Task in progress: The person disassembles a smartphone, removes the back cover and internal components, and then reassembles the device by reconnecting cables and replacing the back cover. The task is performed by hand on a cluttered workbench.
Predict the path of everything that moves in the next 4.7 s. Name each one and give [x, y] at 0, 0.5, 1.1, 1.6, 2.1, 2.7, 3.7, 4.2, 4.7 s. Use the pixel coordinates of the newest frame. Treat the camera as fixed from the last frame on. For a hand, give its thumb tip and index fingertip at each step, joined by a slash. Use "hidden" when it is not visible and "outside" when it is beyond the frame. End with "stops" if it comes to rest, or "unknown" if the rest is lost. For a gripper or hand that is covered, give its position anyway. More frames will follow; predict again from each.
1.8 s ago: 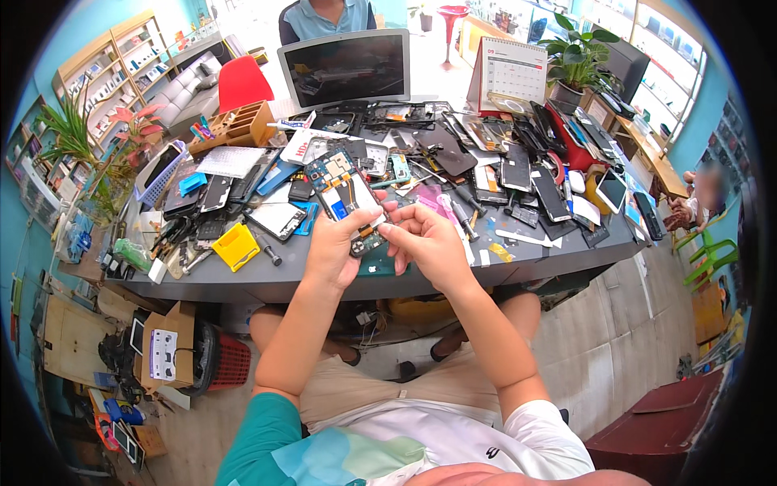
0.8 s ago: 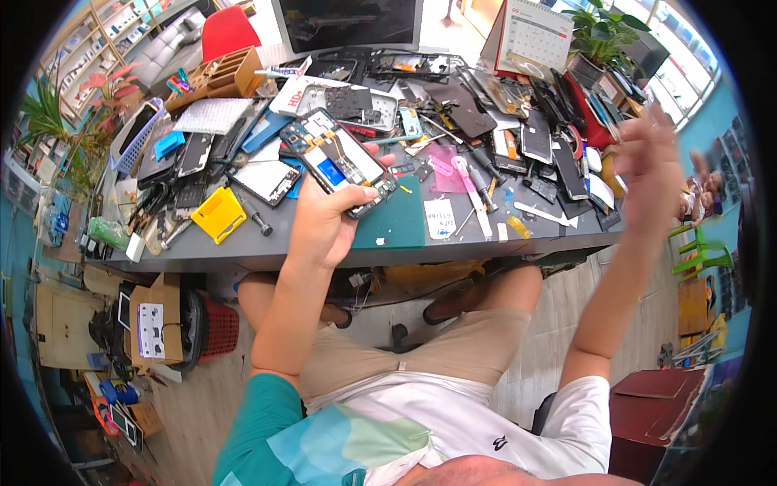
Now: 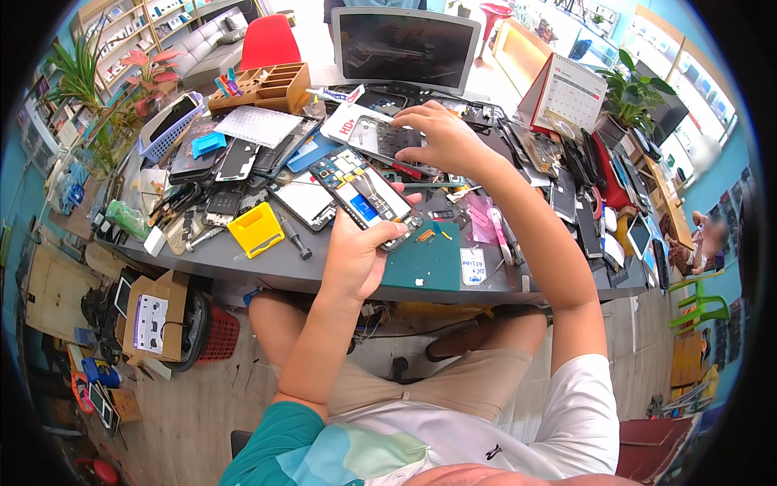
opened smartphone with exposed battery: [364, 198] [366, 199] [365, 196] [366, 199] [371, 198] [397, 207] [403, 214] [402, 218] [407, 230]
black motherboard cover with NFC coil: [398, 141] [398, 144] [403, 127] [417, 107] [426, 108] [408, 158] [396, 171] [396, 176] [418, 192]
left hand: [400, 230]/[391, 183] [401, 230]/[390, 179] [399, 230]/[388, 181] [398, 232]/[389, 183] [403, 232]/[391, 180] [417, 254]/[413, 187] [422, 262]/[418, 190] [392, 206]/[412, 186] [384, 189]/[426, 200]
right hand: [402, 158]/[397, 125] [398, 165]/[392, 119] [399, 130]/[394, 104] [411, 97]/[410, 97] [431, 107]/[424, 88] [425, 164]/[411, 150] [413, 192]/[404, 176] [409, 201]/[405, 182] [427, 200]/[429, 167]

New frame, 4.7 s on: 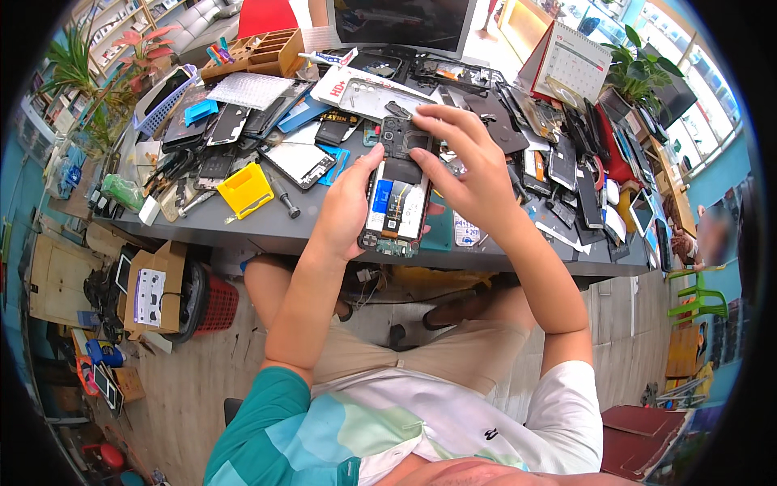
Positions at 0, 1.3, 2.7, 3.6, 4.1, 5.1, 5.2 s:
opened smartphone with exposed battery: [398, 188] [399, 192] [410, 215] [406, 176] [402, 178] [404, 184] [410, 187]
black motherboard cover with NFC coil: [406, 145] [405, 148] [419, 174] [409, 138] [404, 144] [407, 149] [415, 153]
left hand: [374, 146]/[418, 158] [374, 146]/[422, 156] [412, 175]/[432, 165] [395, 144]/[411, 129] [359, 132]/[380, 123] [369, 161]/[381, 141] [379, 166]/[387, 146]
right hand: [418, 157]/[420, 123] [415, 152]/[423, 126] [453, 158]/[447, 154] [433, 131]/[430, 123] [424, 139]/[425, 127] [427, 148]/[428, 132] [436, 150]/[436, 133]

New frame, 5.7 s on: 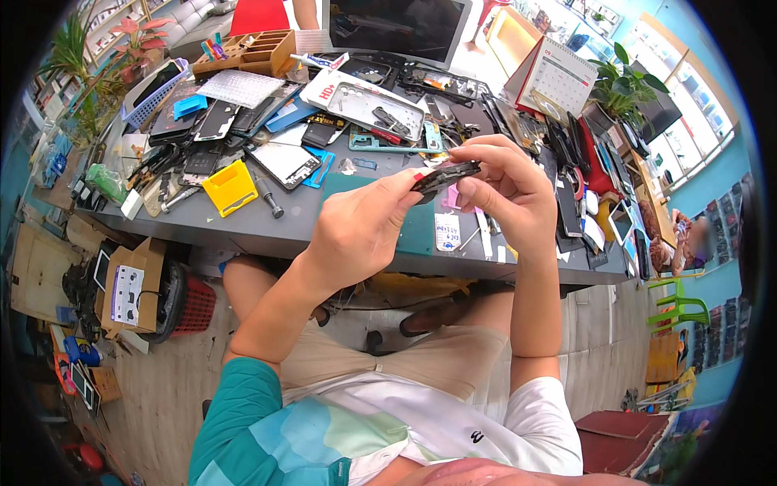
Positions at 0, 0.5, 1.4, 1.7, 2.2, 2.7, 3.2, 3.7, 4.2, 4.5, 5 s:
opened smartphone with exposed battery: [442, 182] [450, 188] [445, 183] [447, 182] [447, 183] [414, 167] [378, 165] [364, 178] [319, 196] [325, 204] [351, 205]
black motherboard cover with NFC coil: [446, 177] [453, 186] [446, 182] [448, 181] [448, 182] [421, 159] [383, 142] [354, 135] [287, 171] [296, 179] [320, 183]
small orange flex piece: hidden hidden hidden hidden hidden hidden [402, 198] [402, 198] [402, 198] [396, 200] [434, 187]
left hand: [411, 198]/[415, 172] [423, 203]/[429, 179] [422, 194]/[429, 173] [429, 198]/[432, 173] [427, 198]/[429, 173] [395, 178]/[389, 155] [384, 176]/[356, 130] [367, 169]/[347, 135] [309, 206]/[293, 171] [324, 224]/[295, 180] [366, 232]/[327, 178]
right hand: [460, 185]/[458, 152] [447, 196]/[457, 168] [436, 189]/[454, 160] [439, 189]/[453, 158] [440, 189]/[453, 160] [448, 175]/[458, 133] [414, 151]/[412, 150] [394, 137]/[388, 147] [423, 205]/[429, 190] [403, 206]/[401, 193] [434, 197]/[433, 180]

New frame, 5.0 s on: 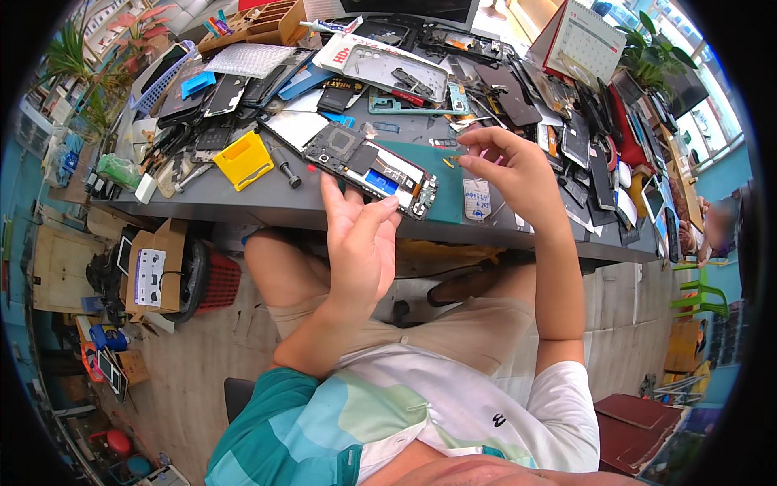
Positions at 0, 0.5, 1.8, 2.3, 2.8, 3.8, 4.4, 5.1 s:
opened smartphone with exposed battery: [371, 171] [369, 185] [370, 190] stops
black motherboard cover with NFC coil: [338, 149] [333, 170] stops
small black loudspeaker cover: [412, 83] [412, 83] [411, 90] [418, 81] [424, 65] [482, 38] [461, 98] [423, 196]
silver phone back cover: [395, 74] [395, 74] [395, 74] [396, 84] [402, 89] [371, 119] stops
small orange flex piece: [461, 151] [444, 160] [456, 185] [456, 185] [456, 185] [456, 185] [456, 185] hidden
left hand: [388, 200]/[345, 144] [336, 211]/[331, 188] [285, 187]/[297, 192] [367, 107]/[384, 51] [363, 109]/[388, 48] [325, 145]/[354, 81] [331, 154]/[331, 107] [414, 234]/[428, 241]
right hand: [461, 162]/[460, 144] [447, 131]/[451, 117] [421, 100]/[430, 92] [422, 93]/[430, 91] [430, 78]/[433, 71] [483, 38]/[483, 23] [487, 55]/[487, 38] [453, 209]/[435, 193]

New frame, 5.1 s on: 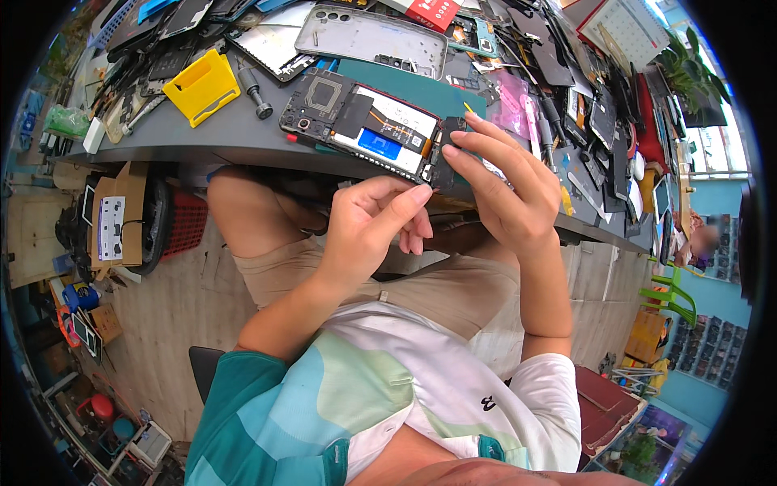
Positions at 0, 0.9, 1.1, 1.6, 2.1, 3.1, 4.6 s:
opened smartphone with exposed battery: [370, 126] [368, 128] [368, 128] [368, 128] [371, 133] [401, 160] [438, 195]
black motherboard cover with NFC coil: [319, 104] [318, 105] [317, 105] [320, 103] [322, 103] [387, 98] [449, 140]
small black loudspeaker cover: [447, 152] [437, 152] [436, 153] [436, 154] [437, 181] [428, 240] [432, 276]
left hand: [418, 190]/[431, 198] [424, 183]/[433, 198] [427, 182]/[436, 193] [425, 178]/[434, 185] [413, 201]/[428, 175] [420, 244]/[433, 196] [422, 276]/[437, 234]
right hand: [470, 168]/[454, 146] [461, 158]/[461, 127] [457, 152]/[457, 125] [452, 152]/[462, 127] [452, 182]/[462, 162] [463, 229]/[468, 217] [492, 205]/[478, 224]

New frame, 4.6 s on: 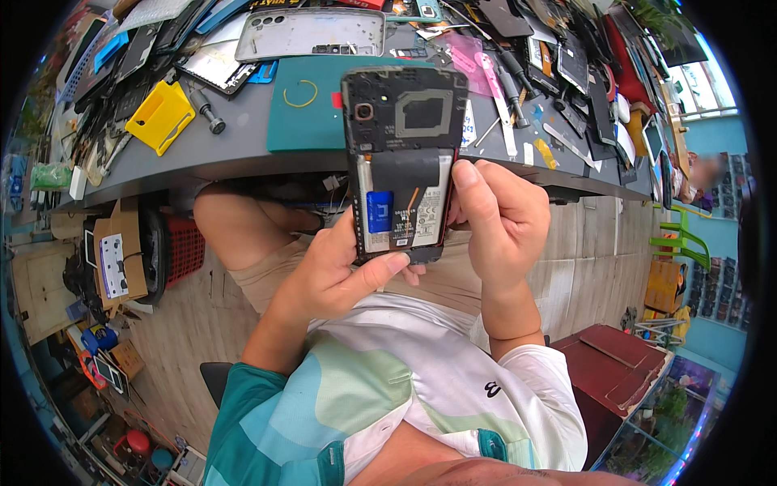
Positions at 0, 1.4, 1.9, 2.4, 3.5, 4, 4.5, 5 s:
opened smartphone with exposed battery: [403, 170] [366, 134] [445, 120] [456, 107] [389, 85] [323, 79] [310, 112] [306, 117]
black motherboard cover with NFC coil: [406, 113] [359, 60] [475, 58] [496, 55] [407, 16] [309, 22] [290, 64] [266, 76]
small black loudspeaker cover: [407, 255] [391, 224] [399, 212] [405, 184] [368, 168] [339, 154] [332, 168] [352, 165]
left hand: [399, 256]/[408, 211] [386, 223]/[374, 162] [417, 213]/[403, 175] [379, 176]/[395, 144] [344, 169]/[340, 132] [312, 171]/[315, 148] [314, 183]/[314, 170] [341, 182]/[331, 177]
right hand: [455, 169]/[447, 193] [422, 220]/[422, 205] [430, 213]/[433, 191] [434, 196]/[440, 179] [385, 175]/[391, 146] [359, 158]/[366, 118] [422, 125]/[414, 63] [559, 101]/[557, 53]

